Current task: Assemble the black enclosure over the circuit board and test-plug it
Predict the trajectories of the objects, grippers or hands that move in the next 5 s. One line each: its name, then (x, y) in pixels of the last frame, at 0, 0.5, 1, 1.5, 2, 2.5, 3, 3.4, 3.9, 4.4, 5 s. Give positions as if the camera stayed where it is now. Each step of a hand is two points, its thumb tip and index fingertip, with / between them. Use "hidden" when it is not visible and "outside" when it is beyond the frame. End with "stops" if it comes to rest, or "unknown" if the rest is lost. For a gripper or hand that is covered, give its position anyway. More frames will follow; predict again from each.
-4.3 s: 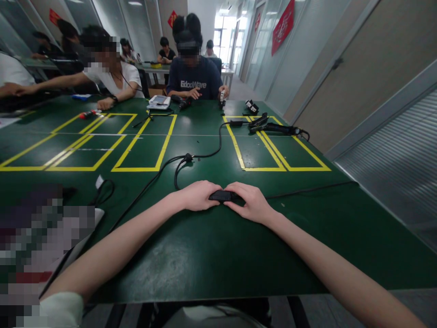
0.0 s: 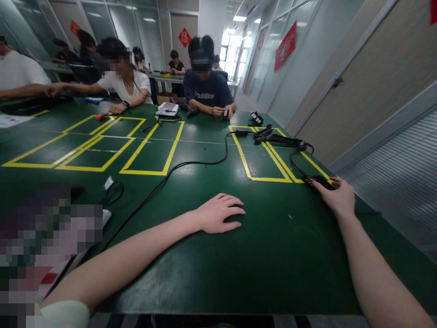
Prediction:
circuit board with black power cord: (321, 182) (337, 180) (293, 181) (239, 217) (237, 211) (235, 210) (231, 207) (230, 205) (231, 212) stops
black enclosure top cover: (324, 183) (339, 181) (295, 182) (277, 186) (255, 191) (229, 197) (227, 194) stops
black enclosure bottom shell: (320, 186) (335, 184) (289, 184) (239, 222) (233, 220) stops
left hand: (241, 227)/(245, 216) (241, 227)/(246, 217) (240, 227)/(246, 216) (239, 223)/(236, 211) (241, 222)/(239, 200) (226, 197)/(218, 203) (222, 195)/(212, 202) (217, 190)/(210, 198) (208, 183)/(204, 197) (219, 202)/(211, 210) (221, 195)/(212, 205)
right hand: (314, 181)/(326, 180) (325, 179)/(334, 176) (287, 183)/(290, 179) (235, 224)/(229, 217) (234, 216)/(227, 208) (235, 217)/(228, 207) (228, 213)/(224, 203) (239, 206)/(240, 208) (240, 208)/(237, 212) (239, 213)/(240, 218) (241, 204)/(247, 215)

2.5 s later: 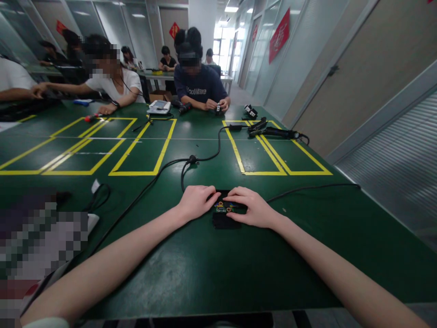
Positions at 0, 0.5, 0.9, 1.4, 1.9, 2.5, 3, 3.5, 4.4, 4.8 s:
left hand: (219, 194)/(211, 200) (214, 192)/(205, 200) (209, 188)/(204, 196) (197, 181)/(195, 196) (211, 200)/(203, 208) (214, 193)/(205, 202) (213, 195)/(205, 201) (208, 182)/(206, 187) (211, 182)/(209, 189) (212, 184)/(208, 190)
right hand: (228, 214)/(221, 204) (222, 210)/(216, 200) (232, 202)/(233, 204) (232, 205)/(230, 209) (232, 209)/(233, 215) (234, 201)/(241, 211) (232, 202)/(236, 208) (229, 199)/(226, 189) (229, 202)/(224, 191) (228, 207)/(230, 205)

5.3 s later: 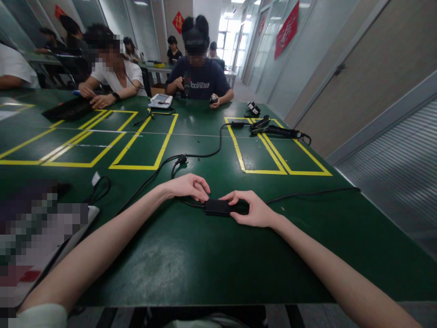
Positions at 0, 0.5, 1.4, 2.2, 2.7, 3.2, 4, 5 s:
black enclosure top cover: (218, 206) (218, 207) (230, 209) (228, 208) (225, 210) (224, 205) (222, 205) (222, 197)
black enclosure bottom shell: (218, 213) (218, 213) (230, 214) (228, 214) (225, 217) (222, 211) (221, 211) (221, 203)
left hand: (209, 203)/(208, 195) (222, 210)/(216, 202) (234, 218)/(226, 205) (234, 218)/(225, 206) (229, 220)/(227, 206) (229, 218)/(225, 206) (226, 216)/(225, 206) (221, 204)/(224, 196)
right hand: (231, 215)/(234, 209) (225, 214)/(235, 212) (238, 203)/(233, 206) (234, 204)/(229, 208) (232, 205)/(249, 215) (223, 212)/(235, 221) (221, 210)/(232, 219) (228, 202)/(225, 196)

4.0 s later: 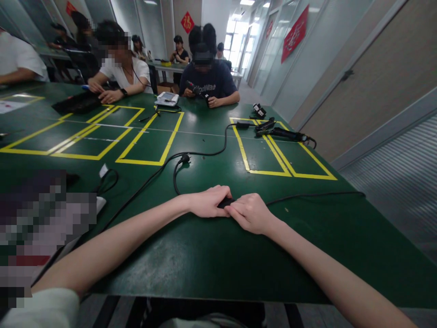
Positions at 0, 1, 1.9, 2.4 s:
black enclosure top cover: (226, 202) (226, 194) (275, 165) (294, 170)
black enclosure bottom shell: (226, 207) (226, 198) (274, 169) (293, 172)
left hand: (229, 214)/(228, 204) (224, 202)/(227, 194) (228, 204)/(240, 198) (226, 201)/(228, 203)
right hand: (225, 207)/(234, 218) (231, 200)/(228, 194) (273, 171)/(281, 170) (287, 173)/(295, 173)

